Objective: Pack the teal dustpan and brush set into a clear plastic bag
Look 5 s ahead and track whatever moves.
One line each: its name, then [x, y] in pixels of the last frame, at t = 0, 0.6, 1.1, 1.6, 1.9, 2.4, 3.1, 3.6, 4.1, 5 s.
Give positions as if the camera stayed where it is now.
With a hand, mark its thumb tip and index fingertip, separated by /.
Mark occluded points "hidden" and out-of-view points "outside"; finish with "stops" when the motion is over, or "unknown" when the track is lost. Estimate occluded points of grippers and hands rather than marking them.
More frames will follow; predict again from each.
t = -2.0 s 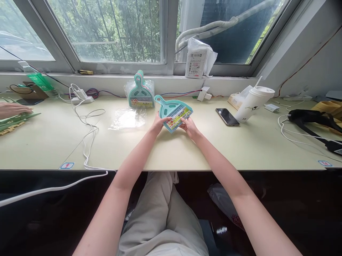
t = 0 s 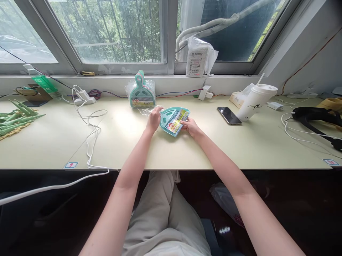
teal dustpan and brush set: [174, 119] [175, 117] [179, 111] [182, 106] [183, 107] [180, 110] [174, 114] [170, 117] [170, 118] [167, 120]
clear plastic bag: [148, 110] [164, 107] [167, 101] [173, 98] [173, 100] [170, 104] [165, 110] [161, 116] [162, 116] [161, 118]
left hand: [160, 115]/[166, 109] [168, 114]/[173, 111] [156, 104]/[150, 103] [176, 110]/[177, 106] [171, 107]/[158, 102] [172, 117]/[176, 112] [177, 119]/[180, 114] [176, 117]/[179, 110] [178, 118]/[181, 110] [174, 116]/[177, 116]
right hand: [179, 121]/[180, 119] [179, 120]/[180, 117] [183, 115]/[187, 114] [187, 113]/[192, 111] [187, 113]/[192, 112] [183, 115]/[189, 112] [179, 118]/[184, 113] [176, 120]/[179, 114] [176, 120]/[180, 114] [174, 122]/[176, 114]

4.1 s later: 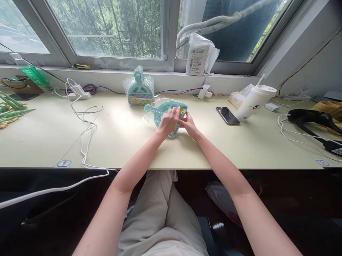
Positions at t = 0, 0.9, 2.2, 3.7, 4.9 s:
teal dustpan and brush set: [169, 116] [166, 119] [183, 104] [174, 108] [192, 98]
clear plastic bag: [161, 114] [161, 117] [180, 104] [174, 107] [190, 100]
left hand: [178, 116]/[181, 108] [174, 114]/[176, 114] [179, 110]/[176, 106] [173, 108]/[178, 111] [187, 114]/[191, 111]
right hand: [176, 119]/[180, 112] [174, 121]/[176, 113] [187, 112]/[189, 110] [182, 116]/[180, 113] [194, 109]/[194, 105]

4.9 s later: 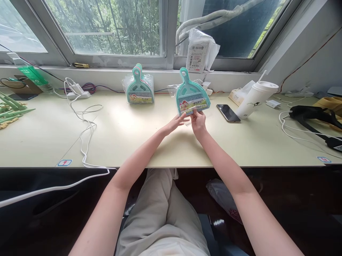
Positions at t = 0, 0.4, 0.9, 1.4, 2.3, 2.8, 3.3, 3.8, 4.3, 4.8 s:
teal dustpan and brush set: [191, 96] [195, 97] [193, 97] [187, 99] [183, 99] [168, 100] [172, 105] [176, 104] [177, 104] [179, 106]
clear plastic bag: [190, 97] [193, 97] [192, 99] [186, 101] [183, 101] [168, 101] [172, 104] [176, 103] [177, 103] [179, 105]
left hand: [187, 112]/[191, 109] [189, 121]/[192, 124] [178, 106]/[180, 103] [179, 113]/[179, 108] [175, 112]/[173, 104] [160, 108]/[159, 104] [164, 112]/[165, 108] [170, 113]/[169, 111] stops
right hand: [194, 106]/[194, 103] [197, 107]/[198, 103] [195, 108]/[196, 104] [189, 109]/[190, 106] [190, 108]/[187, 109] [193, 115]/[190, 107] [189, 110]/[187, 108] [193, 107]/[191, 108] [194, 108]/[192, 106] [191, 112]/[189, 111]

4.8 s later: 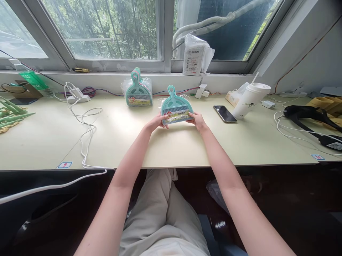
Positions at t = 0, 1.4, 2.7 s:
left hand: [169, 116]/[168, 113] [170, 109]/[172, 111] [175, 116]/[174, 115]

